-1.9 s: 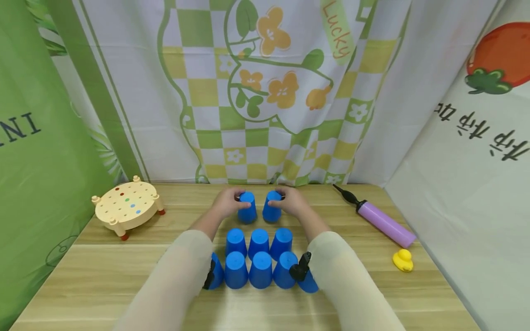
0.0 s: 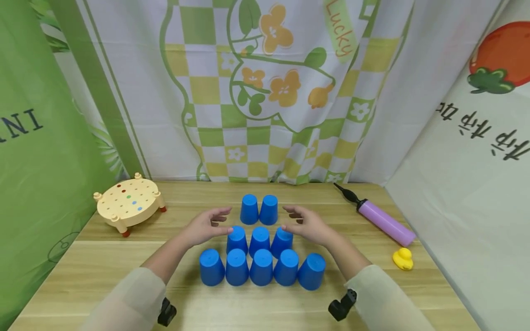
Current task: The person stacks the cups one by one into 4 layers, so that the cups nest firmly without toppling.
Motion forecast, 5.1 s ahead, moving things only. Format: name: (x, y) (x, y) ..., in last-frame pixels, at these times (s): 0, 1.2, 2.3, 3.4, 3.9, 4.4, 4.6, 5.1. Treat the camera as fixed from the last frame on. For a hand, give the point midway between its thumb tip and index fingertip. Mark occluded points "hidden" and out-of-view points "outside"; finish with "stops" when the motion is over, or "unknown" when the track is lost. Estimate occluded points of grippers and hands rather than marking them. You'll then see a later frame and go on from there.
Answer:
blue plastic cup: (237, 239) (234, 228) (228, 210) stops
blue plastic cup: (282, 240) (282, 240) (282, 241) (282, 241) (282, 240) (288, 221) (290, 210) (290, 208)
left hand: (237, 217) (238, 216) (233, 197) (226, 204) (219, 248) (219, 253) stops
right hand: (285, 216) (285, 231) (286, 232) (285, 231) (285, 230) (293, 210) (295, 199) (295, 196)

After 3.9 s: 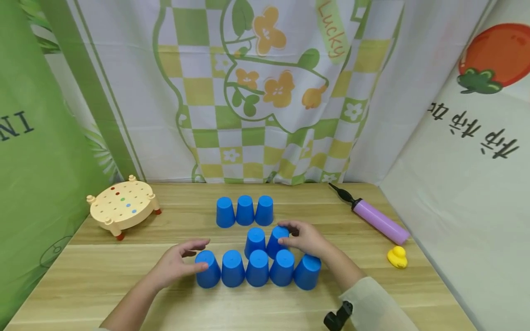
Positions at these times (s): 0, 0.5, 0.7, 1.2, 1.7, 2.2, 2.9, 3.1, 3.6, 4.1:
blue plastic cup: (277, 240) (283, 221) (285, 210) (286, 208) (284, 212) stops
blue plastic cup: (208, 269) (208, 269) (207, 269) (208, 269) (208, 269) (208, 269) (207, 269) (208, 268) (207, 269) (200, 236)
blue plastic cup: (307, 272) (307, 272) (307, 272) (307, 272) (307, 272) (307, 272) (307, 272) (307, 272) (307, 272) (307, 245)
left hand: (214, 250) (214, 254) (214, 255) (214, 254) (213, 255) (214, 255) (214, 254) (214, 255) (213, 255) (203, 223)
right hand: (281, 231) (288, 210) (290, 199) (290, 196) (288, 201) (290, 200) (311, 236) (312, 248) (313, 259) (315, 232)

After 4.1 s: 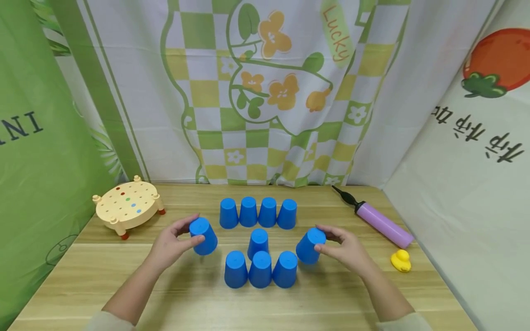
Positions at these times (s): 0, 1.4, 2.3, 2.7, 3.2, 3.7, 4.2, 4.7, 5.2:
blue plastic cup: (204, 236) (244, 190) stops
blue plastic cup: (311, 246) (279, 192) stops
left hand: (207, 223) (250, 178) (248, 179) (248, 179) (246, 180) (239, 186) (227, 213) (243, 248) (243, 256)
right hand: (318, 234) (283, 181) (287, 180) (286, 180) (288, 180) (292, 183) (300, 207) (290, 244) (286, 258)

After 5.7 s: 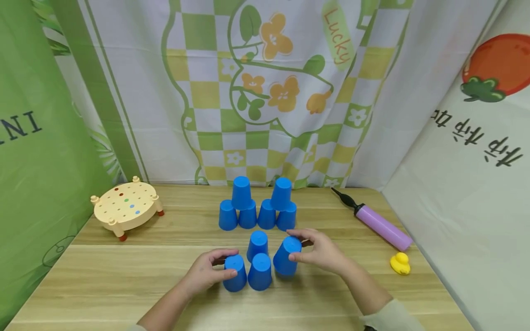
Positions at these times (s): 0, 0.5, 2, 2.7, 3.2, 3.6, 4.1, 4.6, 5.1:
blue plastic cup: (287, 257) (282, 196) (261, 191) stops
right hand: (291, 243) (287, 184) (262, 178) (262, 180) (266, 179) (276, 193) (274, 236) (263, 259) (263, 259)

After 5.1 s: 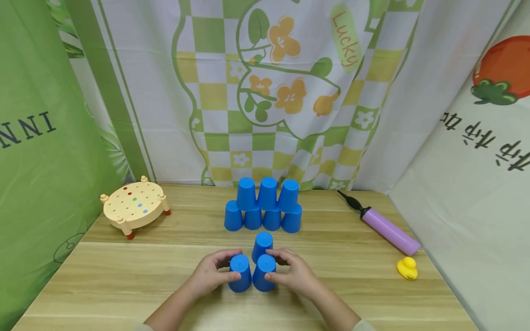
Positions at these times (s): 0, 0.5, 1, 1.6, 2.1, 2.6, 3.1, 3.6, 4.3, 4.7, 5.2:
blue plastic cup: (240, 273) (244, 247) (250, 186) (258, 170) stops
blue plastic cup: (264, 273) (279, 254) (288, 188) (283, 171) stops
blue plastic cup: (263, 246) (263, 246) (263, 246) (263, 246) (263, 246) (263, 246) (263, 246) (263, 246) (264, 249) (265, 249) (275, 208)
left hand: (246, 258) (250, 233) (257, 169) (264, 155) (262, 155) (257, 159) (239, 184) (236, 202) stops
right hand: (268, 260) (283, 240) (294, 174) (288, 157) (286, 157) (289, 159) (290, 183) (276, 220) (267, 237) (268, 236) (282, 195)

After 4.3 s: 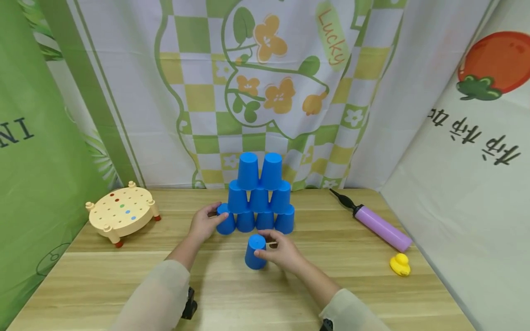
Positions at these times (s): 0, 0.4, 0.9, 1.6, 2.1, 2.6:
blue plastic cup: (256, 252) (257, 252) (265, 211) (261, 146) stops
right hand: (259, 239) (260, 238) (272, 197) (267, 130) (266, 126) (265, 126)

